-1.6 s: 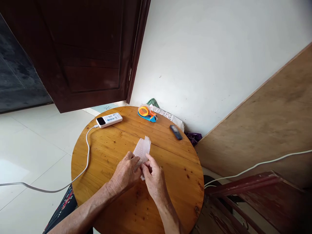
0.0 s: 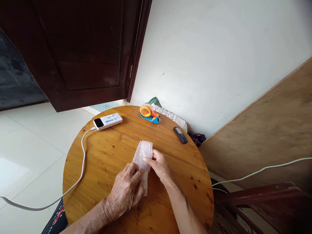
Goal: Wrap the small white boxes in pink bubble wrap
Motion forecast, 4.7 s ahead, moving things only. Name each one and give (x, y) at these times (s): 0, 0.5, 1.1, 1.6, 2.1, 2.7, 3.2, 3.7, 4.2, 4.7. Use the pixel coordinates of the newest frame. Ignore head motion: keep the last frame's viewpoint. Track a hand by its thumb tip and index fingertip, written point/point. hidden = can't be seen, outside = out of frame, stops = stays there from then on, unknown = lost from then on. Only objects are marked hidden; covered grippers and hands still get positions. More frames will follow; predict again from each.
pink bubble wrap sheet: (143, 160) (143, 160) (143, 169) (138, 184) (140, 179) (139, 176) (140, 174) (137, 168) (138, 171) (137, 172)
left hand: (139, 181)/(145, 176) (139, 180)/(145, 173) (138, 175)/(139, 174) (129, 186)/(135, 165) (138, 181)/(136, 179) (140, 180)/(139, 155) (138, 177)/(138, 153) (137, 166)/(136, 150) (133, 178)/(138, 168) (132, 177)/(138, 166)
right hand: (144, 157)/(146, 156) (144, 161)/(142, 160) (147, 172)/(143, 170) (146, 193)/(138, 182) (144, 183)/(140, 181) (141, 163)/(140, 163) (145, 159)/(145, 158) (142, 164)/(137, 164) (144, 160)/(140, 162) (142, 168)/(135, 166)

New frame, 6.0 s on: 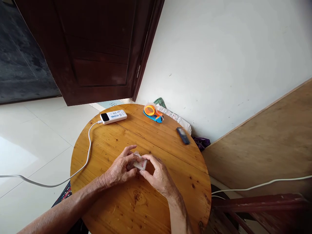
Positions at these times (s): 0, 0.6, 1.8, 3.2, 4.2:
left hand: (135, 168)/(141, 162) (133, 167)/(140, 164) (133, 168)/(136, 147) (135, 170)/(139, 148) (139, 173)/(140, 149)
right hand: (143, 170)/(140, 159) (143, 170)/(141, 164) (145, 170)/(143, 163) (150, 159)/(148, 162) (152, 156)/(154, 148)

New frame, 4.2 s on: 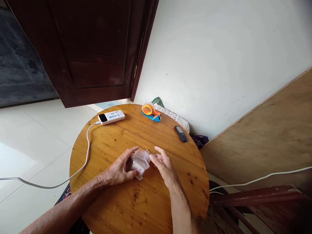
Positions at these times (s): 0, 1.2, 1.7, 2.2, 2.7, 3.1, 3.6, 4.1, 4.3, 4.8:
pink bubble wrap sheet: (139, 163) (138, 176) (141, 164) (140, 162) (139, 162) (136, 163) (139, 160) (142, 156) (143, 157) (133, 167)
left hand: (138, 172)/(139, 148) (134, 176)/(145, 153) (128, 158)/(136, 144) (132, 158)/(134, 146) (135, 158)/(131, 149) (127, 147)/(127, 152) (126, 149)/(123, 141) (134, 163)/(136, 148) (137, 172)/(141, 163) (119, 211)/(122, 214)
right hand: (150, 154)/(153, 147) (144, 155)/(145, 155) (161, 148)/(157, 155) (153, 152)/(152, 151) (152, 154)/(149, 155) (152, 155)/(150, 155) (158, 149)/(157, 155) (158, 149)/(159, 146) (159, 150)/(159, 145) (160, 152)/(160, 145)

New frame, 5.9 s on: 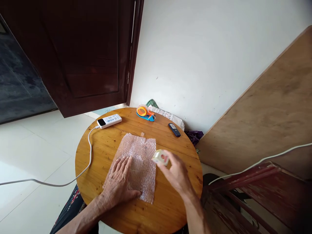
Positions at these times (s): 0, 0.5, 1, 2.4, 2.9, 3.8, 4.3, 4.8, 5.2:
small white box with red logo: (160, 158) (174, 160) (174, 160) (174, 160) (166, 157) (136, 159) stops
left hand: (135, 190)/(132, 158) (136, 191)/(133, 160) (136, 179)/(136, 161) (149, 216)/(150, 188) (150, 217)/(150, 188) (123, 190)/(130, 180) (123, 187)/(129, 181) (122, 183)/(127, 182) (122, 182)/(130, 176)
right hand: (159, 162)/(159, 152) (155, 164)/(152, 155) (140, 154)/(137, 149) (157, 146)/(155, 141) (164, 159)/(166, 150) (141, 166)/(137, 152) (139, 166)/(137, 152) (141, 167)/(137, 152) (142, 168)/(138, 151)

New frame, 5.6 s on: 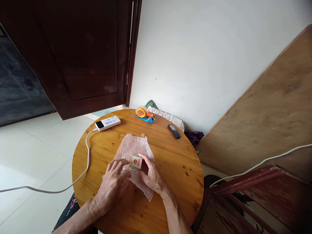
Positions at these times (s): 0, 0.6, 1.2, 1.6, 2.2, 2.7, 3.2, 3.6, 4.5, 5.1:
pink bubble wrap sheet: (135, 162) (136, 153) (136, 157) (136, 158) (138, 159) (138, 159) (134, 157) (130, 156) (140, 157) (144, 159)
small white box with red logo: (136, 163) (137, 162) (137, 166) (137, 168) (137, 169) (137, 169) hidden hidden hidden hidden
left hand: (125, 175)/(131, 176) (135, 160)/(134, 162) (136, 162)/(135, 164) (137, 164)/(136, 167) (135, 164)/(137, 161) (134, 164)/(137, 161) (121, 160)/(119, 153) (120, 167)/(119, 164) (131, 176)/(137, 168) (136, 168)/(136, 166)
right hand: (139, 169)/(138, 154) (143, 164)/(143, 157) (145, 162)/(147, 165) (145, 164)/(147, 166) (146, 163)/(146, 162) (150, 160)/(146, 158) (134, 171)/(131, 165) (135, 169)/(132, 170) (145, 171)/(140, 158) (155, 170)/(160, 161)

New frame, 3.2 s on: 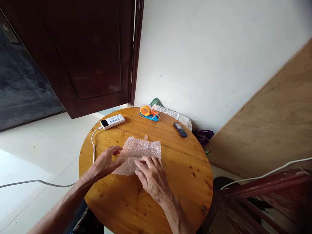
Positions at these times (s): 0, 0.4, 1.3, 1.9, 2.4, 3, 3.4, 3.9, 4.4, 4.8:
pink bubble wrap sheet: (138, 156) (134, 155) (143, 156) (148, 158) (146, 158) (144, 154) stops
left hand: (124, 159)/(123, 152) (124, 165)/(123, 162) (134, 175)/(140, 167) (140, 167)/(140, 164) (140, 166)/(139, 166) (141, 166)/(141, 166) (139, 169)/(142, 157) (139, 167)/(141, 153) (139, 169)/(144, 161) (139, 169)/(144, 161)
right hand: (137, 170)/(135, 164) (138, 168)/(136, 169) (149, 171)/(143, 157) (160, 170)/(164, 161) (154, 166)/(157, 155) (147, 161)/(149, 155) (146, 166)/(143, 156) (150, 166)/(148, 153) (153, 158)/(152, 150) (145, 149)/(146, 147)

